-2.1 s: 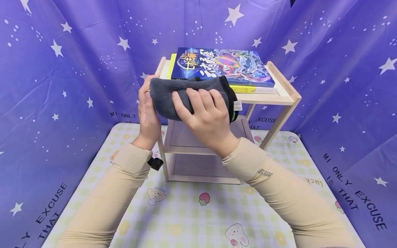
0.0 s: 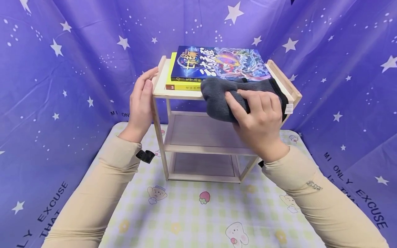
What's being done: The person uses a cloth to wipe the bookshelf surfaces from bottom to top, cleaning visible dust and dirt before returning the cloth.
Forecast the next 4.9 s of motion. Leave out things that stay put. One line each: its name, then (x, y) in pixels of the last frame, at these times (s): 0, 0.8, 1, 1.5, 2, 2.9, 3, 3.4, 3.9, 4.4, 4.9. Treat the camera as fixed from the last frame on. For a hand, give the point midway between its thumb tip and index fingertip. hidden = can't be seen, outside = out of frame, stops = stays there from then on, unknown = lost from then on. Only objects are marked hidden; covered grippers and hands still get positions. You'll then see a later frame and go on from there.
dark gray cloth: (244, 99) (264, 99) (264, 98) (263, 97) (251, 97) (228, 96) (226, 96) (213, 96) (197, 95) (193, 97) (213, 97)
right hand: (237, 98) (257, 98) (257, 98) (255, 97) (244, 96) (220, 93) (217, 92) (206, 93) (189, 93) (185, 95) (205, 94)

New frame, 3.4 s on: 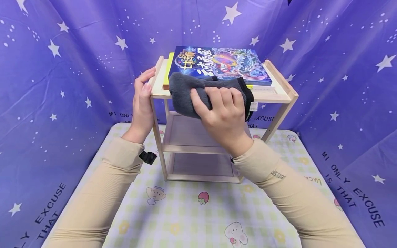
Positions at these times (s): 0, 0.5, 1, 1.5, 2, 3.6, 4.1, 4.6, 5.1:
dark gray cloth: (210, 96) (195, 95) (190, 97) (210, 97) (237, 98) (307, 101) (337, 106) (338, 114) (305, 113)
right hand: (203, 93) (186, 93) (182, 95) (202, 94) (230, 95) (304, 103) (346, 111) (353, 114) (316, 110)

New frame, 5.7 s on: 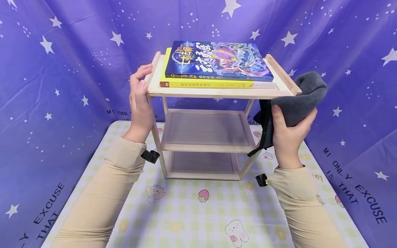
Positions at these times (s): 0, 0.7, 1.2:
dark gray cloth: (293, 108) (281, 120) (273, 129)
right hand: (296, 100) (285, 112) (278, 122)

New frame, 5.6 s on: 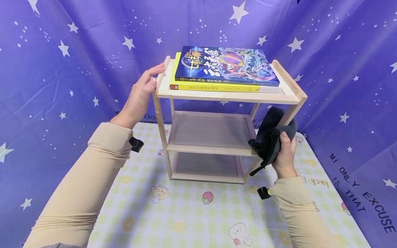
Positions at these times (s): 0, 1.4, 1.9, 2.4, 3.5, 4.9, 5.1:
dark gray cloth: (272, 136) hidden (271, 138) (271, 138) (282, 125) (275, 145) (275, 147)

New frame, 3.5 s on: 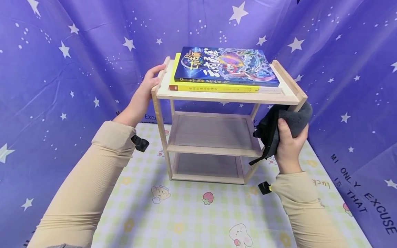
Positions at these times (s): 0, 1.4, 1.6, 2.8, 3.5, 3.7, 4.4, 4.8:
dark gray cloth: (282, 125) (275, 146) (275, 147) (278, 160) (271, 161) (270, 161) (262, 164) (258, 169)
right hand: (294, 114) (280, 144) (284, 145) (286, 158) (274, 157) (273, 158) (265, 160) (263, 165)

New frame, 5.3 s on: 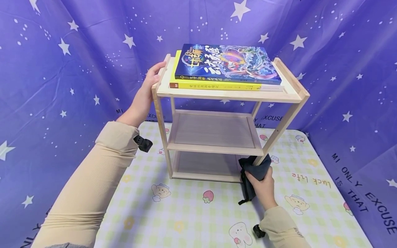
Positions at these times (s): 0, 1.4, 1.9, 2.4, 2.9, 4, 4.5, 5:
dark gray cloth: (254, 173) (253, 170) (252, 171) (253, 170) (258, 166) (260, 166) (254, 171) (251, 174)
right hand: (260, 169) (260, 171) (261, 170) (262, 169) (265, 166) (265, 162) (260, 168) (257, 173)

